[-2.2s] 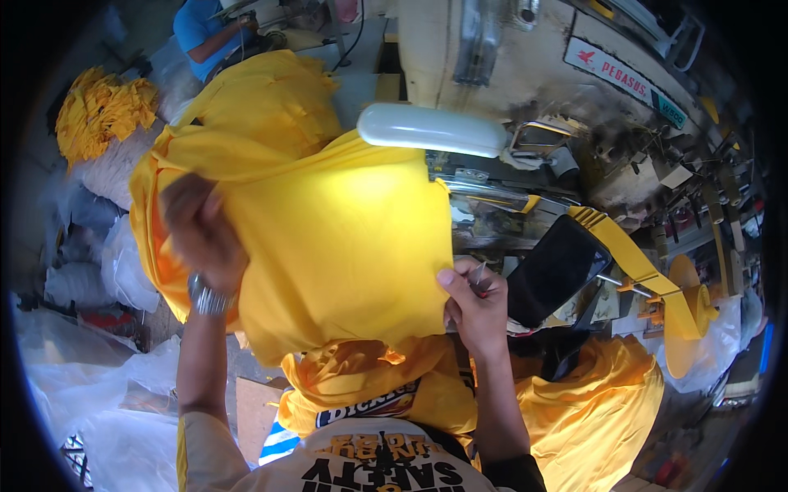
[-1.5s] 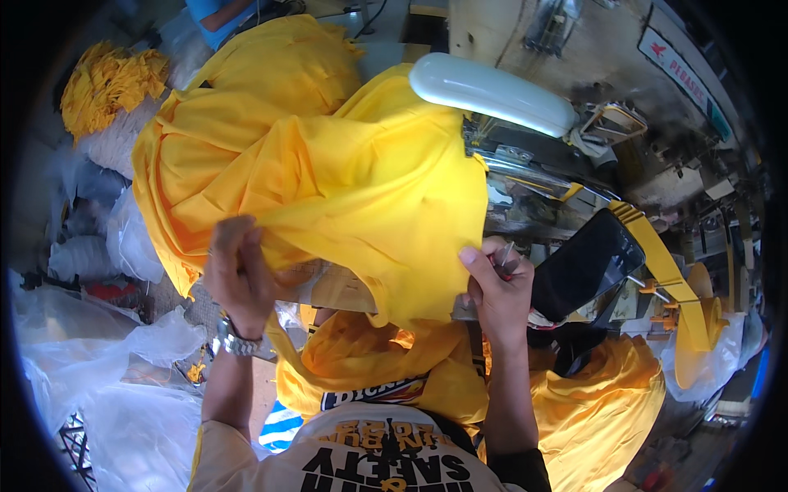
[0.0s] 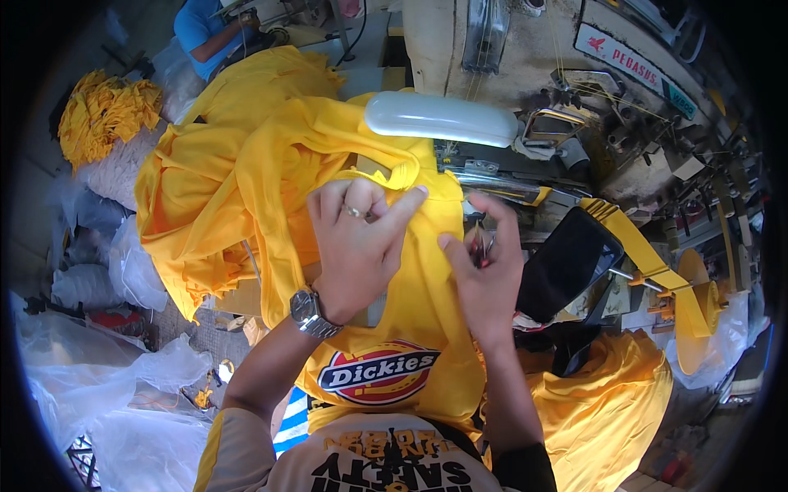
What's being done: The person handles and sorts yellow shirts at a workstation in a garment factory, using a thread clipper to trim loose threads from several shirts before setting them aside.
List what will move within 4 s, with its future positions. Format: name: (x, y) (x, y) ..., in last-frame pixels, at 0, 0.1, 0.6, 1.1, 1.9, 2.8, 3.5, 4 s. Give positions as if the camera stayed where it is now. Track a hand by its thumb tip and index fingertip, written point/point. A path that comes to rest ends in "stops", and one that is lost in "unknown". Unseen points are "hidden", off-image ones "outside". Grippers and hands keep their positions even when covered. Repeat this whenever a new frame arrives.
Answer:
yellow Dickies sleeveless shirt: (332, 246) (330, 251) (395, 249) (331, 249) (312, 238) (301, 207) (273, 203) (271, 210)
red thread clipper: (480, 246) (482, 264) (485, 248) (490, 252) (495, 267) (483, 246) (441, 256) (423, 283)
left hand: (387, 215)/(421, 193) (391, 219)/(440, 201) (399, 292)/(390, 270) (308, 282)/(295, 258) (217, 256)/(199, 241) (391, 252)/(427, 238) (400, 182)/(424, 169) (380, 162)/(388, 134)
right hand: (449, 239)/(473, 205) (448, 251)/(474, 227) (443, 241)/(445, 248) (448, 254)/(451, 254) (456, 261)/(457, 269) (445, 231)/(452, 237) (434, 248)/(444, 203) (400, 287)/(414, 262)

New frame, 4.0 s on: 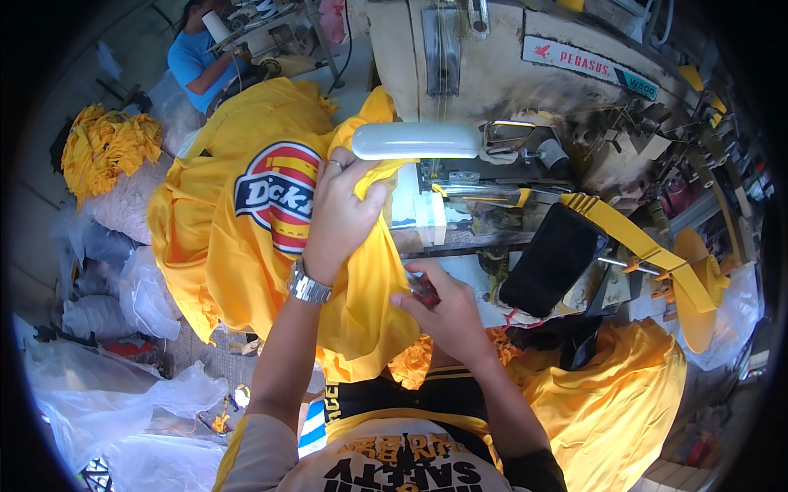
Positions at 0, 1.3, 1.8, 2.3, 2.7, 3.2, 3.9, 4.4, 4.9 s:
yellow Dickies sleeveless shirt: (277, 234) (263, 265) (159, 251) (87, 338) (270, 234) hidden hidden hidden hidden
yellow Dickies sleeveless shirt: (265, 111) (265, 111) (265, 111) (265, 111) (265, 111) (265, 111) (265, 111) (261, 195) (262, 193)
red thread clipper: (422, 290) (384, 330) hidden hidden hidden hidden (442, 316) (420, 312) (402, 309)
left hand: (372, 183)/(377, 156) (311, 185)/(295, 175) unknown
right hand: (401, 296)/(412, 272) (360, 329)/(368, 304) (270, 311)/(267, 284) (601, 260)/(583, 206) unknown

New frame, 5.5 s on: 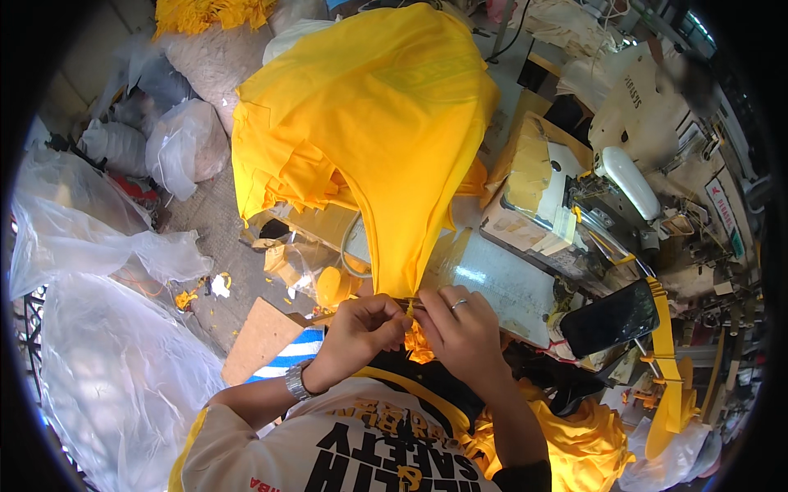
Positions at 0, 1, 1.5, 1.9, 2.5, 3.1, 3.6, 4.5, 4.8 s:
yellow Dickies sleeveless shirt: (376, 129) (339, 112) (377, 147) (373, 151) (369, 158) (365, 150) (367, 150) (363, 147) (365, 142)
red thread clipper: (412, 304) (458, 176) hidden hidden hidden (504, 288) (468, 327) (465, 283) (472, 269)
left hand: (406, 321)/(405, 325) (87, 251)/(92, 209) (393, 267)/(410, 254) (490, 333)/(497, 323) (512, 313)/(513, 305) (495, 289)/(510, 257) (502, 237)/(505, 208) (463, 194)/(459, 180) (461, 237)/(461, 220)
right hand: (423, 313)/(428, 299) (442, 157)/(437, 163) (475, 310)/(476, 317) (481, 377)/(491, 364) (546, 326)/(552, 313) (502, 296)/(500, 288) (476, 320)/(463, 321) (442, 278)/(447, 270) (445, 252)/(440, 263)

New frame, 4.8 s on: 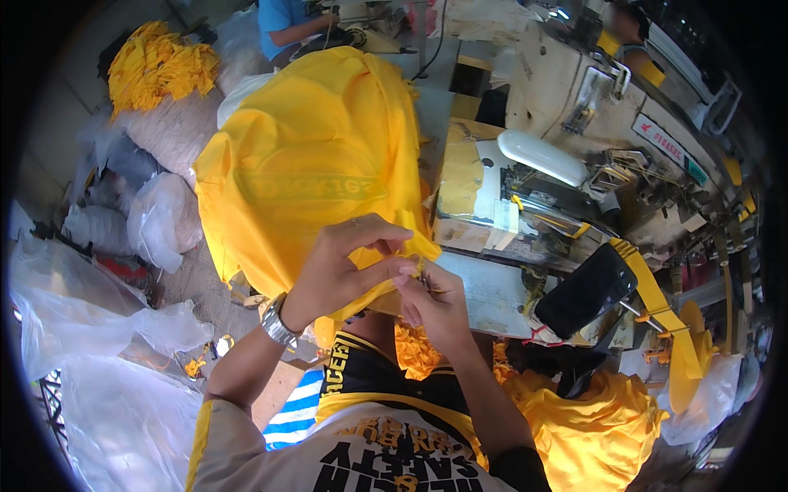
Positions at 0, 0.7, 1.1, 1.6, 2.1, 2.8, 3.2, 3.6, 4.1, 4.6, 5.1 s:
yellow Dickies sleeveless shirt: (314, 191) (318, 191) (318, 188) (319, 191) (318, 191) (354, 215) (338, 204) (330, 210) (315, 212) (340, 287) (372, 265)
red thread clipper: (428, 284) (451, 323) (447, 303) (444, 306) (471, 297) (496, 282) (511, 273) hidden hidden hidden hidden
left hand: (405, 258)/(403, 242) (427, 274)/(435, 262) (424, 278)/(436, 264) (421, 281)/(435, 262) (425, 279)/(428, 261) (478, 306)/(469, 299) (455, 255)/(461, 237) (439, 47)/(434, 52) (218, 45)/(230, 23) outside (423, 195)/(433, 179)
right hand: (398, 275)/(398, 286) (462, 317)/(438, 311) (460, 281)/(433, 293) (459, 285)/(428, 298) (471, 285)/(455, 283) (497, 344)/(505, 334) (474, 254)/(473, 252) (432, 350)/(449, 307) (383, 398)/(386, 387) (505, 477)/(508, 470) (504, 470)/(508, 462)

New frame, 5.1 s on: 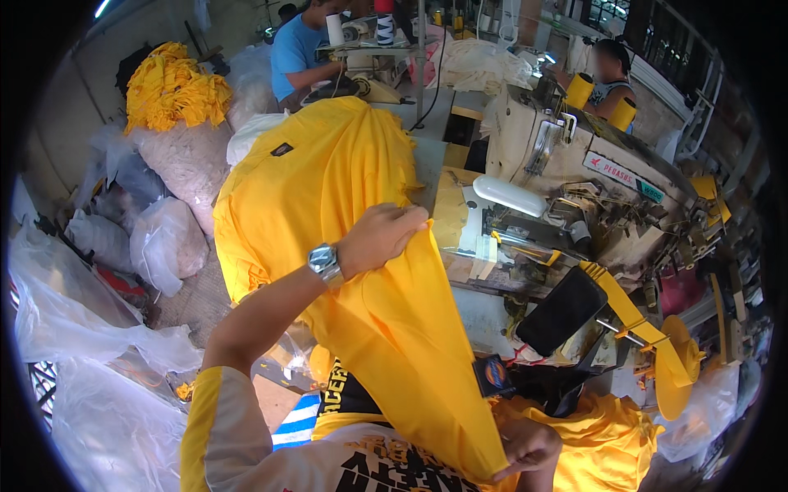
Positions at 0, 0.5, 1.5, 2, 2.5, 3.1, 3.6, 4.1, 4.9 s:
yellow Dickies sleeveless shirt: (376, 289) (352, 273) (188, 302) (384, 263) (361, 268) (366, 277) (372, 249) (365, 249) (396, 258)
red thread clipper: hidden hidden hidden hidden (453, 332) hidden hidden hidden (499, 371)
left hand: (420, 234)/(428, 221) (455, 395)/(474, 379) (134, 154)/(139, 143) (478, 183)/(473, 181) (457, 202)/(448, 200) (500, 293)/(499, 292) (407, 152)/(414, 151) (459, 236)/(470, 226) (464, 231)/(478, 219)
right hand: (495, 474)/(498, 468) (492, 369)/(480, 358) (304, 396)/(299, 374) (462, 414)/(465, 400) (436, 325)/(451, 327) (486, 425)/(498, 427) (423, 358)/(421, 358) (456, 352)/(447, 358) (474, 370)/(466, 362)

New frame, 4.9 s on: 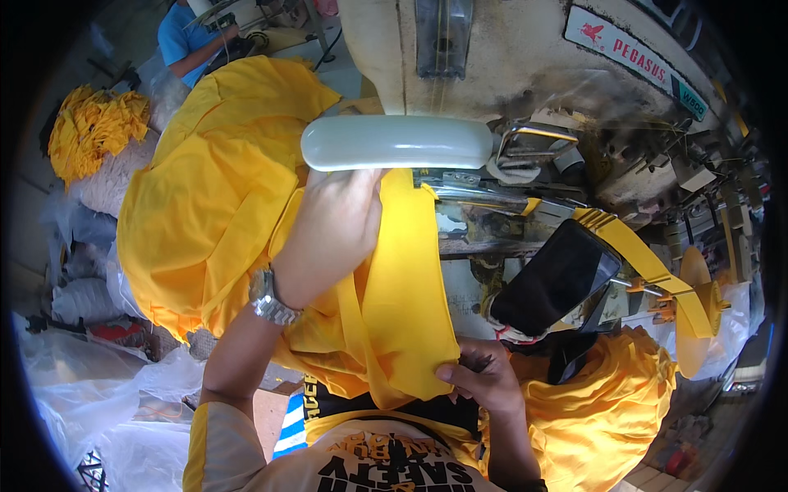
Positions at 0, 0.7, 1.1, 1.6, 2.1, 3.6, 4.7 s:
yellow Dickies sleeveless shirt: (289, 258) (310, 255) (274, 253) (277, 255) (280, 243) (283, 259) (275, 251)
red thread clipper: (474, 362) (453, 293) (452, 272) (461, 282) (464, 282) (446, 276) (443, 296)
left hand: (374, 188)/(392, 163) (317, 275)/(305, 241) (371, 228)/(378, 194) (404, 260)/(420, 237) (405, 224)/(416, 198) (340, 395)/(348, 388) (379, 230)/(410, 218)
right hand: (440, 367)/(429, 355) (414, 296)/(409, 262) (413, 267)/(409, 254) (427, 277)/(425, 282) (427, 272)/(428, 280) (403, 269)/(421, 278) (410, 280)/(414, 277)

